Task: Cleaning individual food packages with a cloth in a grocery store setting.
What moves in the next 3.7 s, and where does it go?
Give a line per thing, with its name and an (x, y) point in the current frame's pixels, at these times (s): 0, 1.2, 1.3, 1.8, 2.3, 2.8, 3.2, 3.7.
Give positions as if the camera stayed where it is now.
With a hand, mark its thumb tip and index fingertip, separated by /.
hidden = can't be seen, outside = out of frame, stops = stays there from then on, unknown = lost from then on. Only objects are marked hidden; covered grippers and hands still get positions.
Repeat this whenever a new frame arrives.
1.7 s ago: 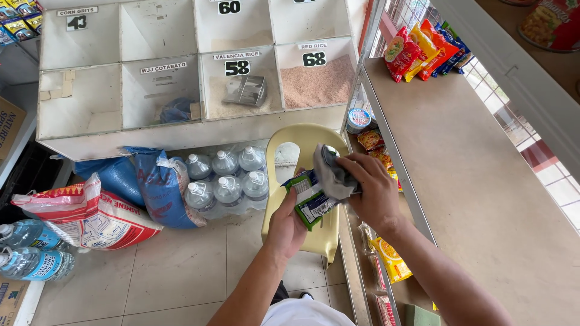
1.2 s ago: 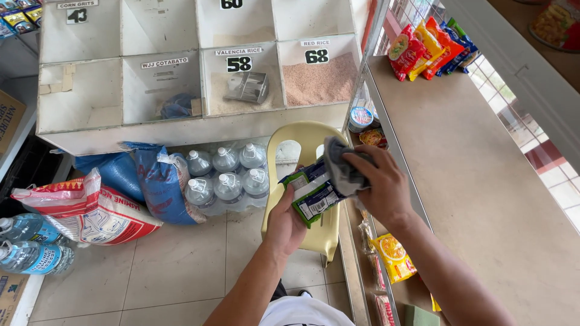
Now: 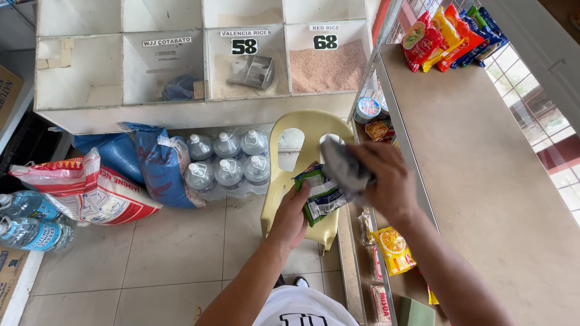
grey and white cloth: (344, 168) (365, 201) (373, 207) (362, 177) (374, 181) (444, 157) (443, 161) (457, 172)
blue and green noodle packet: (320, 193) (338, 176) (359, 184) (340, 162) (345, 181) (329, 154) (371, 66) (409, 66)
left hand: (309, 179)/(318, 171) (330, 199)/(332, 169) (344, 208)/(364, 195) (324, 194)/(312, 145) (332, 182)/(333, 179) (312, 163)/(325, 148) (358, 69)/(365, 53) (416, 61)/(420, 42)
right hand: (363, 167)/(350, 149) (369, 184)/(364, 180) (371, 174)/(360, 172) (363, 165)/(361, 155) (369, 172)/(364, 166) (461, 160)/(460, 153) (460, 164)/(462, 156) (472, 175)/(480, 169)

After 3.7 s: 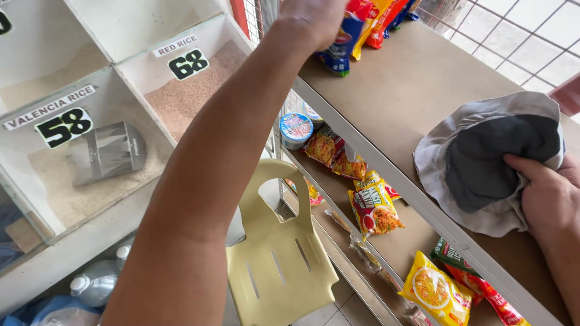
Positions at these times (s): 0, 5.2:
left hand: (347, 35)/(337, 6) outside/(374, 318)

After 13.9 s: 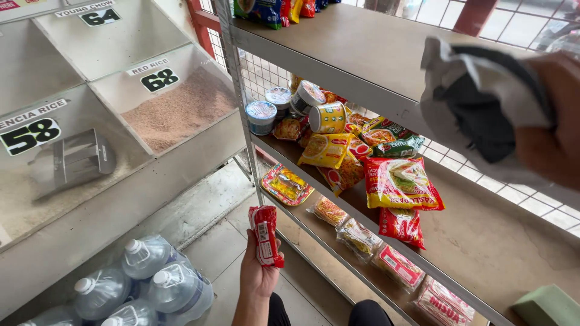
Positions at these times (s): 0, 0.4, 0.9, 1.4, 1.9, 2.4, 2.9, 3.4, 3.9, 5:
grey and white cloth: (480, 107) (423, 232) (344, 268) (315, 259) (319, 236) (355, 236) (326, 258) (329, 257) (340, 239) (330, 274)
small red noodle packet: (266, 235) (276, 244) (298, 261) (291, 213) (292, 243) (308, 231) (312, 222) (301, 238) (310, 239) (312, 223)
left hand: (247, 235)/(262, 225) (264, 247)/(275, 235) (284, 256)/(306, 251) (290, 236)/(314, 231) (264, 238)/(303, 214) (280, 228)/(305, 214) (271, 232)/(310, 236) (272, 246)/(295, 227) (279, 239)/(306, 221) (279, 243)/(310, 230)
right hand: (517, 108)/(514, 72) (457, 255)/(433, 217) (371, 280)/(346, 248) (359, 288)/(313, 256) (348, 259)/(311, 222) (365, 259)/(345, 216) (361, 265)/(321, 242) (362, 259)/(328, 234) (363, 249)/(337, 223) (339, 283)/(317, 260)

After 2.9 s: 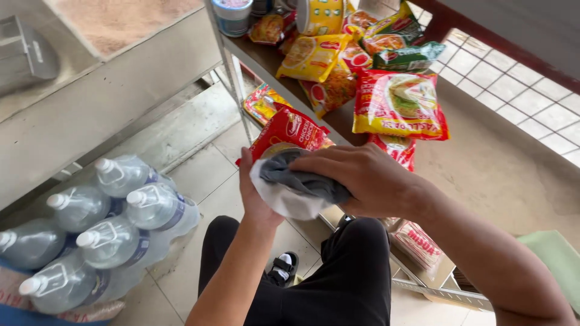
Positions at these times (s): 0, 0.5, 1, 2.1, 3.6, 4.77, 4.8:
grey and white cloth: (297, 183) (302, 182) (319, 163) (299, 201) (297, 183) (306, 149) (306, 159)
small red noodle packet: (288, 140) (275, 160) (285, 161) (291, 143) (284, 131) (268, 165) (262, 157)
left hand: (238, 150)/(285, 158) (239, 165)/(270, 147) (247, 158)/(283, 139) (251, 164)/(288, 151) (251, 157)/(289, 139) (251, 147)/(291, 122) (251, 148)/(291, 118)
right hand: (338, 194)/(292, 164) (342, 188)/(304, 155) (345, 176)/(316, 142) (307, 212)/(286, 184) (322, 194)/(287, 170) (329, 172)/(296, 141) (325, 179)/(293, 149)

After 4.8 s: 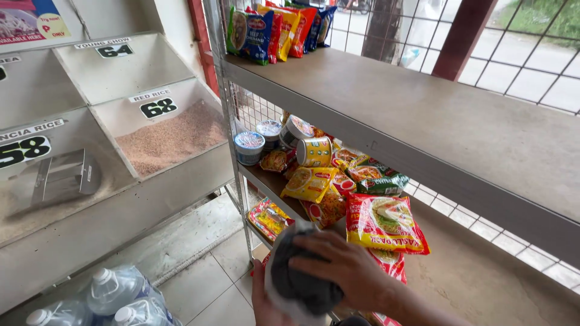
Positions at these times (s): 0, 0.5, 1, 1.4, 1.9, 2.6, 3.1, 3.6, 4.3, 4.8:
grey and white cloth: (304, 272) (301, 288) (301, 249) (299, 306) (314, 280) (306, 311) (291, 294) (290, 288) (330, 251) (319, 258)
small red noodle packet: (266, 270) (294, 244) (273, 282) (273, 282) (282, 299) (271, 304) (239, 296) (237, 289) (274, 286) (285, 289)
left hand: (257, 261)/(292, 236) (253, 262)/(285, 254) (232, 273)/(265, 260) (243, 285)/(276, 277) (248, 283)/(277, 276) (290, 301)/(299, 289) (262, 295)/(265, 277) (260, 288)/(264, 273) (251, 284)/(263, 277) (254, 279)/(274, 274)
right hand: (322, 292)/(293, 262) (312, 311)/(291, 267) (314, 287)/(297, 235) (311, 319)/(293, 287) (315, 296)/(305, 275) outside/(295, 291) unknown

